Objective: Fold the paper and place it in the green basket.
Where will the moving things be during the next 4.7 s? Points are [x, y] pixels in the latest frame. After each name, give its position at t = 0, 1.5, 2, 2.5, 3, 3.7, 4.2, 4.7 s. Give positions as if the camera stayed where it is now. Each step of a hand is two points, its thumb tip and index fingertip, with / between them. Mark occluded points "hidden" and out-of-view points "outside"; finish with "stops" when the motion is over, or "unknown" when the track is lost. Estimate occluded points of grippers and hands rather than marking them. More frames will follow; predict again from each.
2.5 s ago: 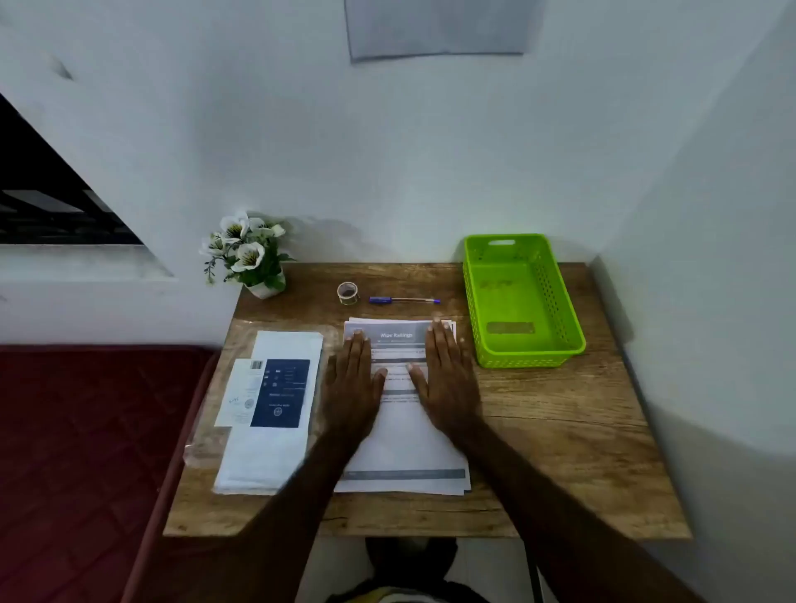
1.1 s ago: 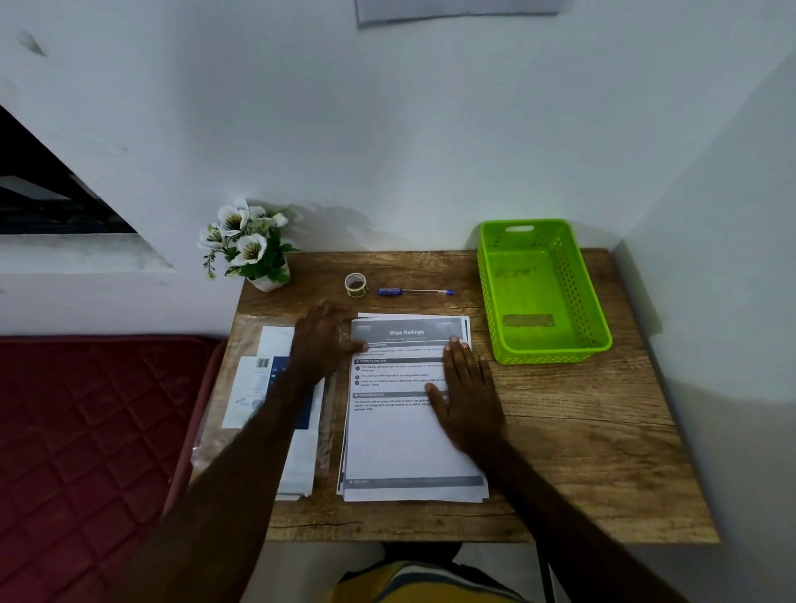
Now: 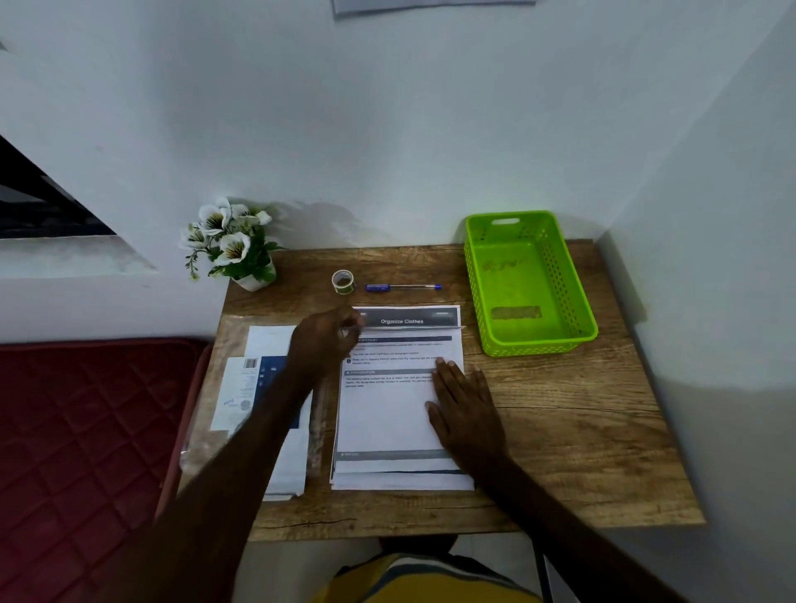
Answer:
printed white paper sheet: [400, 388] [400, 396] [404, 399] [405, 401] [402, 397] [403, 397] [406, 401] [395, 407]
left hand: [359, 331]/[360, 323] [375, 377]/[380, 349] [379, 374]/[375, 327] [380, 376]/[376, 337] [380, 368]/[375, 334] [386, 389]/[391, 365] [392, 398]/[392, 369] [382, 392]/[380, 360]
right hand: [433, 401]/[439, 370] [418, 371]/[431, 340] [427, 373]/[430, 331] [421, 376]/[407, 331] [424, 365]/[414, 337] [428, 382]/[422, 362] [420, 398]/[422, 366] [396, 394]/[400, 362]

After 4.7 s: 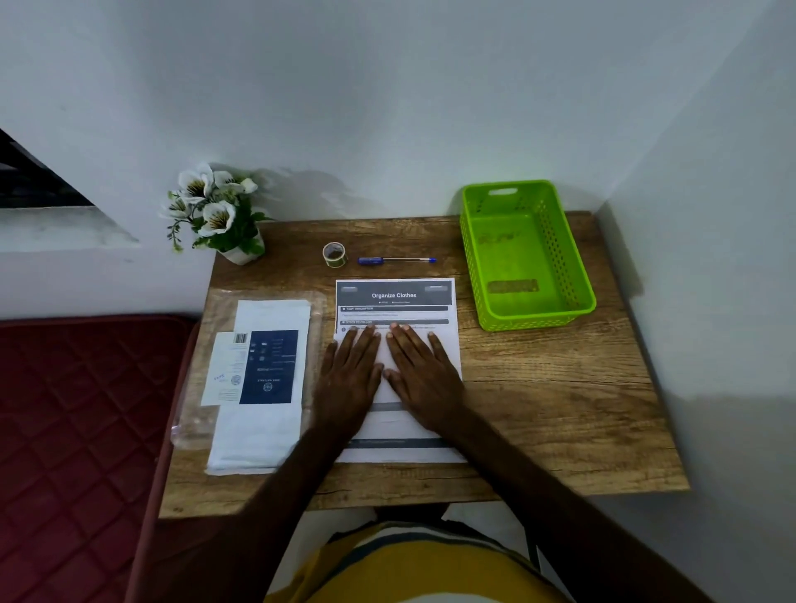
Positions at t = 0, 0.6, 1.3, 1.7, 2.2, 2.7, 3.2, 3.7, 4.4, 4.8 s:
printed white paper sheet: [388, 380] [398, 372] [395, 374] [395, 374] [392, 363] [394, 371] [393, 371] [402, 368] [400, 370] [392, 377]
left hand: [376, 366]/[373, 335] [381, 363]/[368, 328] [384, 375]/[375, 330] [385, 377]/[376, 331] [374, 353]/[375, 341] [378, 393]/[381, 355] [381, 386]/[378, 354] [382, 387]/[370, 346] [382, 383]/[372, 343] [260, 347]/[260, 322]
right hand: [389, 368]/[394, 336] [425, 363]/[435, 329] [406, 376]/[407, 331] [406, 374]/[407, 332] [408, 347]/[411, 340] [397, 391]/[410, 354] [394, 384]/[390, 348] [425, 384]/[439, 344] [426, 385]/[443, 342] [323, 432]/[324, 425]

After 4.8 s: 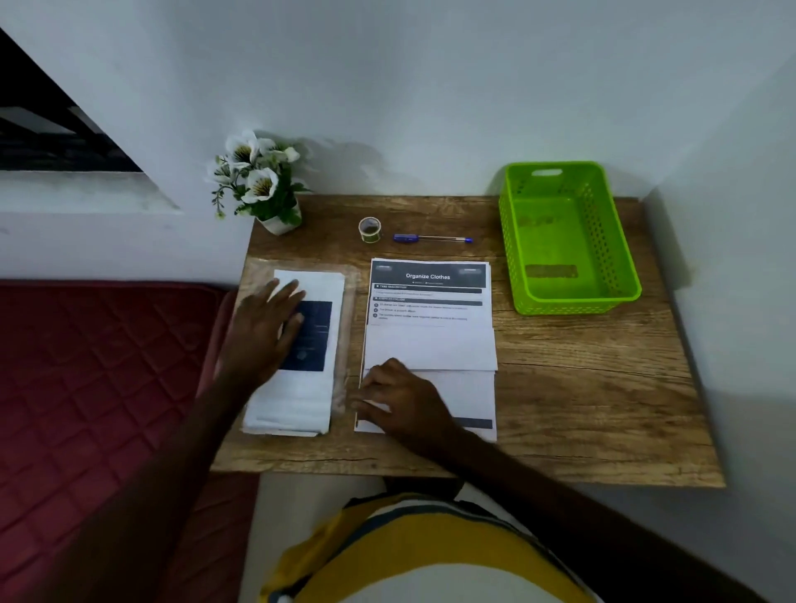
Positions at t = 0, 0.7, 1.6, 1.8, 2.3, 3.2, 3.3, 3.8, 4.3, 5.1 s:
white envelope: [295, 349] [294, 350] [285, 359] [283, 349] [263, 238] [315, 316] stops
left hand: [295, 316]/[296, 292] [269, 329]/[272, 302] [249, 317]/[247, 291] unknown
right hand: [356, 400]/[356, 394] [317, 429]/[321, 424] [323, 384]/[322, 376] [335, 341]/[334, 335] [323, 198]/[323, 195] [400, 336]/[394, 334] [403, 332]/[396, 330] [470, 333]/[468, 316] [474, 352]/[484, 322] [466, 361]/[480, 328]

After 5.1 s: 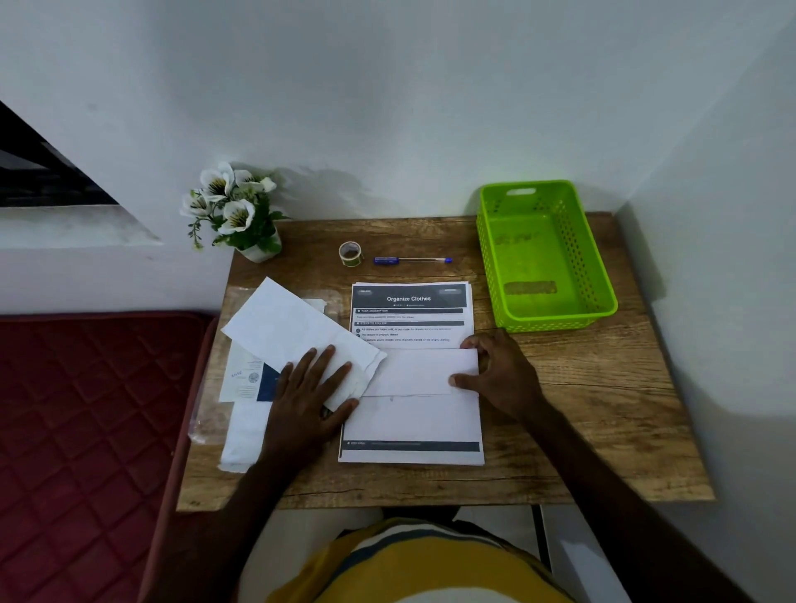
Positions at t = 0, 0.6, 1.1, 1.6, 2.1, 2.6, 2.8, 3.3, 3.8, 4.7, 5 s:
printed white paper sheet: [417, 372] [423, 370] [450, 336] [434, 370] [432, 365] [406, 366] [396, 371] [386, 373] [373, 374] hidden hidden
left hand: [351, 399]/[343, 361] [353, 397]/[344, 357] [362, 392]/[347, 359] [356, 392]/[342, 375] [351, 387]/[343, 382] [354, 387]/[347, 383] [353, 385]/[346, 382] [360, 384]/[353, 378] [360, 382]/[354, 381] [364, 387]/[363, 377] [354, 381]/[356, 375]
right hand: [450, 382]/[463, 347] [458, 364]/[467, 357] [514, 320]/[507, 315] [488, 345]/[483, 339] [488, 346]/[481, 351] [453, 356]/[458, 381] [439, 371]/[439, 393] [403, 365]/[403, 386] [383, 360]/[383, 378] [392, 367]/[393, 374] [392, 371]/[400, 378]

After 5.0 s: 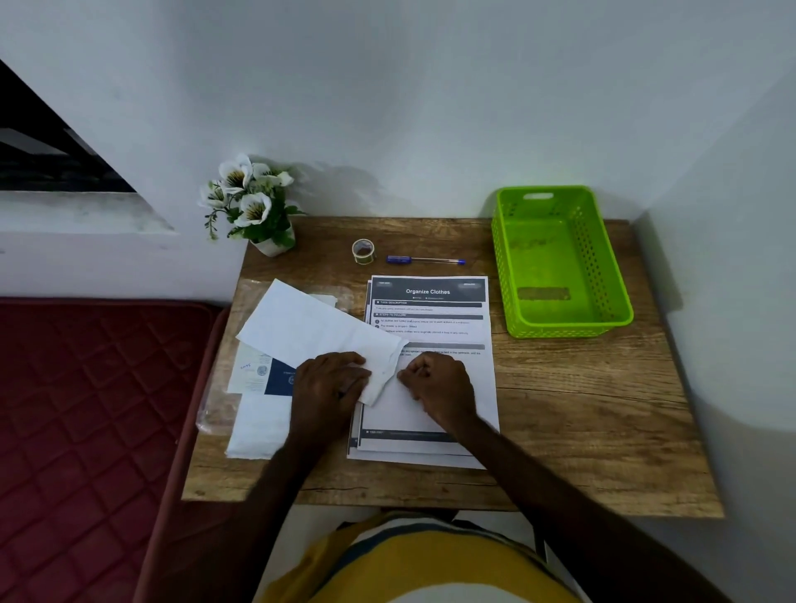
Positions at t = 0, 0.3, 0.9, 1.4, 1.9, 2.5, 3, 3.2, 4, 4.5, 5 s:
white envelope: [321, 338] [319, 336] [317, 335] [318, 335] [317, 338] [313, 354] [313, 377] [312, 382] [346, 351] [355, 341] [413, 354]
left hand: [363, 379]/[364, 373] [370, 385]/[369, 380] [373, 391]/[377, 379] [370, 390]/[373, 378] [387, 351]/[381, 322] [396, 351]/[391, 329] [391, 337]/[388, 325] [387, 340]/[382, 336] [418, 313]/[418, 313] [414, 287]/[414, 288] [387, 270]/[384, 274]
right hand: [401, 371]/[409, 379] [385, 365]/[400, 374] [398, 335]/[420, 358] [379, 366]/[408, 379] [394, 337]/[418, 356] [404, 360]/[408, 362] [386, 377]/[405, 375] [387, 377]/[405, 374] [414, 324]/[421, 349] [424, 346]/[419, 348] [454, 278]/[445, 275]

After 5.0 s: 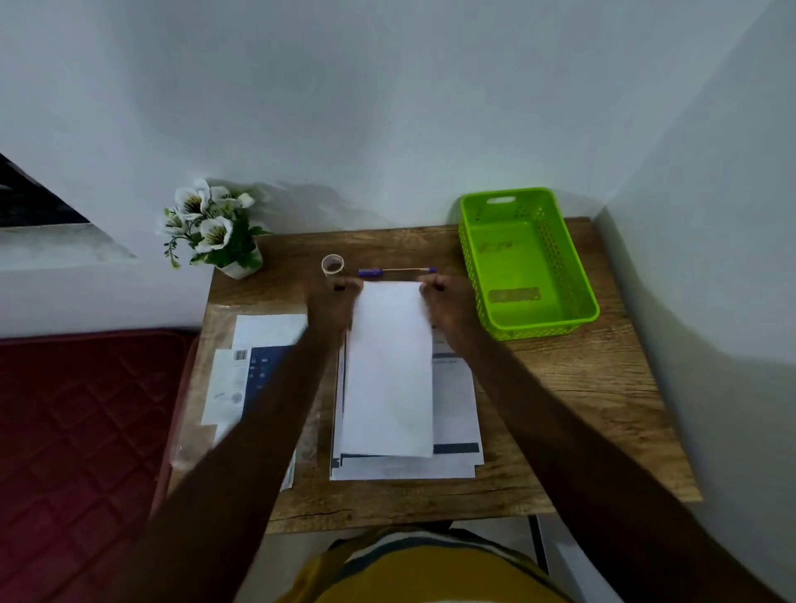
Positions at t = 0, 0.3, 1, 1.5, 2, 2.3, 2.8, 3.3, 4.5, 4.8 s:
white envelope: [389, 367] [399, 388] stops
small roll of tape: [333, 266] [333, 266] [333, 264] [358, 272] [383, 297] [377, 299] [375, 299] [372, 303] [324, 274] [326, 277]
small piece of tape: hidden hidden hidden hidden hidden hidden hidden [387, 288] [403, 299] [401, 303]
left hand: [358, 283]/[356, 287] [359, 310]/[354, 316] [347, 276]/[331, 271] [358, 272]/[353, 276] [374, 303]/[376, 303] [369, 300]/[372, 299] [367, 301]/[367, 300] [365, 300]/[362, 298] [326, 283]/[320, 278] [336, 287]/[322, 276]
right hand: [425, 287]/[416, 284] [428, 313]/[424, 318] [424, 322]/[422, 320] [429, 318]/[420, 312] [388, 300]/[387, 283] [394, 299]/[393, 283] [393, 294]/[389, 287] [399, 288]/[396, 286] [413, 300]/[411, 300] [409, 304]/[408, 306]

